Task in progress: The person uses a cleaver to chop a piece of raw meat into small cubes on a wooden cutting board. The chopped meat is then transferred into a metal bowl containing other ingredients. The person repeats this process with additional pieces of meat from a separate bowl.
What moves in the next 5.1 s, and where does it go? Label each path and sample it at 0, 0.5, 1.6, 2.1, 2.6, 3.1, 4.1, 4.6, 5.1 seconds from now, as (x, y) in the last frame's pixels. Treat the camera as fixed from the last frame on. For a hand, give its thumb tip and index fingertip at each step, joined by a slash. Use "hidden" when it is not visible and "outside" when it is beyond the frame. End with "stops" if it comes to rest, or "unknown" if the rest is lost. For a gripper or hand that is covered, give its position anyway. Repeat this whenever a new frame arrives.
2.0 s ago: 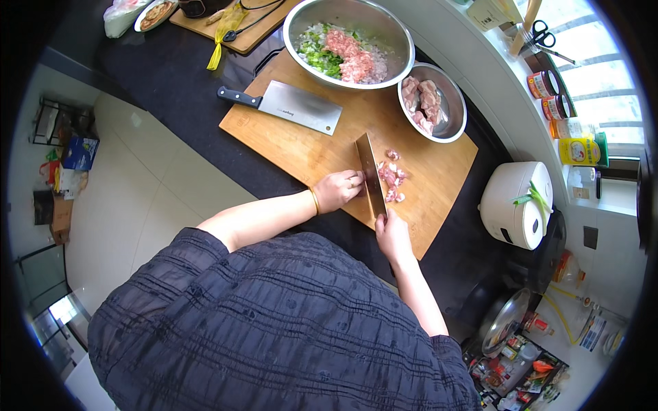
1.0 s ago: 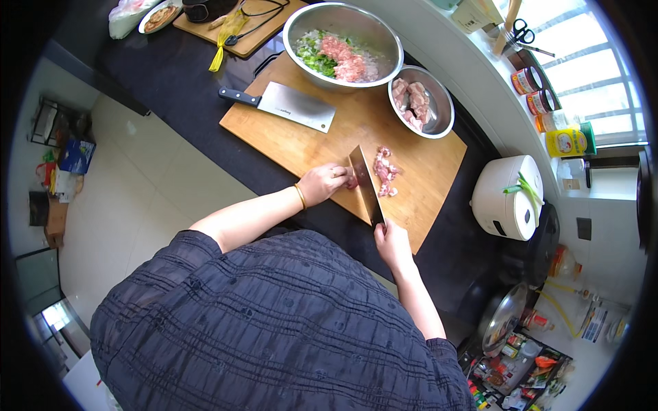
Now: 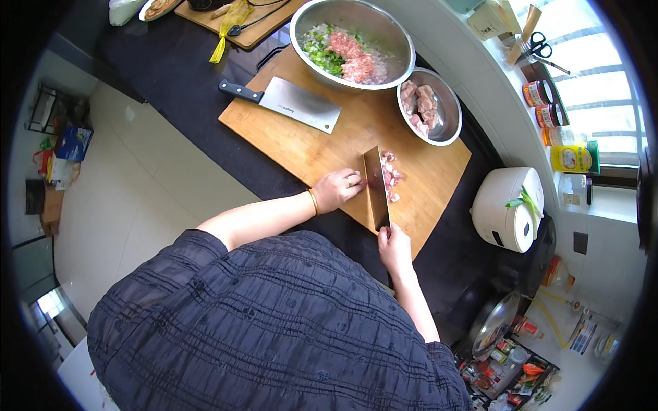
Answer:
cleaver with brown wooden handle: (377, 188) (390, 161) (373, 159) (383, 173) (385, 172) (394, 171) (364, 169) stops
right hand: (382, 227)/(385, 231) (389, 198)/(388, 200) (379, 191)/(380, 193) (385, 213)/(387, 218) (386, 210)/(388, 212) (392, 212)/(391, 217) (372, 206)/(374, 209) (370, 209)/(373, 212) (365, 209)/(370, 214)

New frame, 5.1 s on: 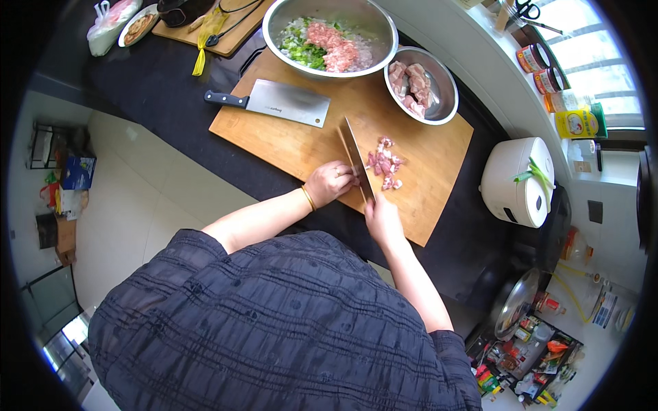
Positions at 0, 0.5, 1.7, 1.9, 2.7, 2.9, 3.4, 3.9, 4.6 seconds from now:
cleaver with brown wooden handle: (359, 161) (368, 147) (367, 190) (351, 146) (382, 157) (365, 175) (362, 181) (362, 183) (345, 142)
right hand: (369, 200)/(374, 204) (371, 184)/(374, 184) (377, 228)/(381, 231) (363, 188)/(367, 192) (387, 202)/(387, 207) (378, 218)/(381, 221) (375, 222)/(380, 227) (372, 219)/(378, 223) (359, 187)/(364, 189)

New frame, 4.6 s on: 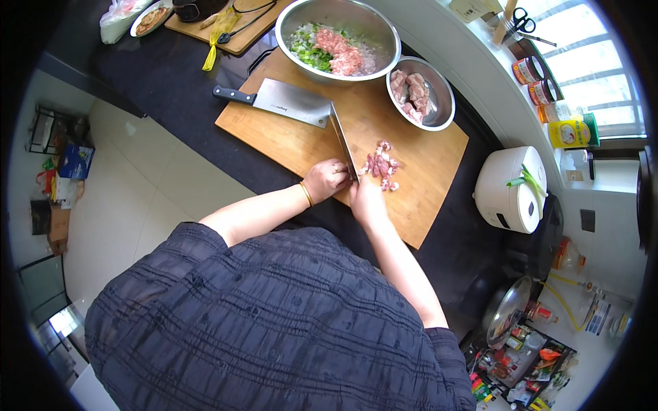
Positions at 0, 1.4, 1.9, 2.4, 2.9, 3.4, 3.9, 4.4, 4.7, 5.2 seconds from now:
cleaver with brown wooden handle: (344, 144) (355, 174) (357, 177) (365, 189) (365, 190) (376, 165) (359, 182) (358, 161) (367, 170) (373, 170)
piece of raw meat: (347, 177) (348, 174) (347, 176) (349, 175) (348, 174) (345, 173) (345, 172) (348, 171) (350, 168) (353, 160)
left hand: (347, 180)/(347, 175) (349, 179)/(348, 176) (347, 180)/(348, 176) (347, 180)/(348, 176) (345, 178)/(346, 173) (342, 178)/(343, 172) (346, 176)/(344, 173) (345, 178)/(345, 175) (347, 175)/(348, 171) (351, 162)/(350, 158)
right hand: (356, 187)/(361, 190) (371, 211)/(376, 214) (373, 212)/(377, 213) (379, 222)/(384, 223) (377, 219)/(381, 221) (385, 204)/(384, 207) (376, 217)/(381, 221) (371, 198)/(374, 199) (381, 210)/(384, 214) (381, 208)/(381, 212)

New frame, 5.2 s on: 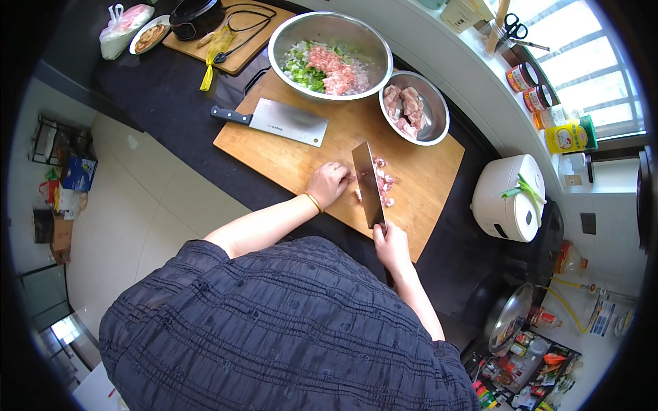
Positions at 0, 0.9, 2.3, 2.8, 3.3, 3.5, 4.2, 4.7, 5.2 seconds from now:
cleaver with brown wooden handle: (369, 187) (373, 198) (349, 192) (345, 181) (350, 189) (349, 185) (353, 190) (345, 170) (352, 172)
piece of raw meat: (350, 178) (340, 185) (338, 189) (338, 189) (341, 189) (340, 187) stops
left hand: (347, 179)/(346, 176) (341, 191)/(341, 181) (337, 193)/(335, 189) (337, 193)/(336, 189) (339, 194)/(338, 189) (340, 192)/(338, 188) stops
right hand: (376, 225)/(378, 228) (380, 238)/(383, 242) (361, 232)/(365, 235) (359, 220)/(362, 224) (361, 225)/(366, 228) (360, 226)/(365, 228) (362, 229)/(366, 233) (354, 207)/(359, 210) (358, 209)/(361, 211)

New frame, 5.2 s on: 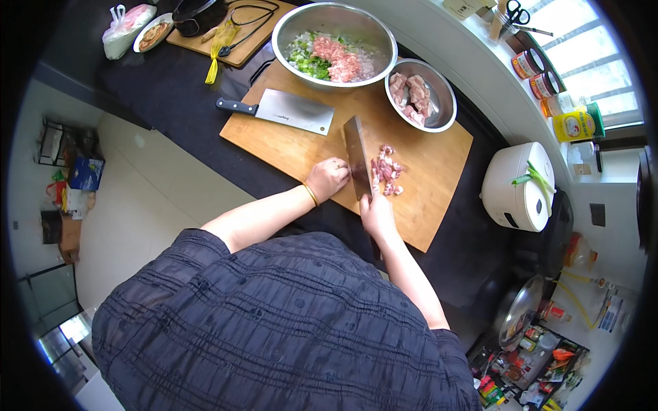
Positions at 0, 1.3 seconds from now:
cleaver with brown wooden handle: (359, 160) (376, 176)
right hand: (366, 197)/(370, 200) (382, 217)/(383, 220)

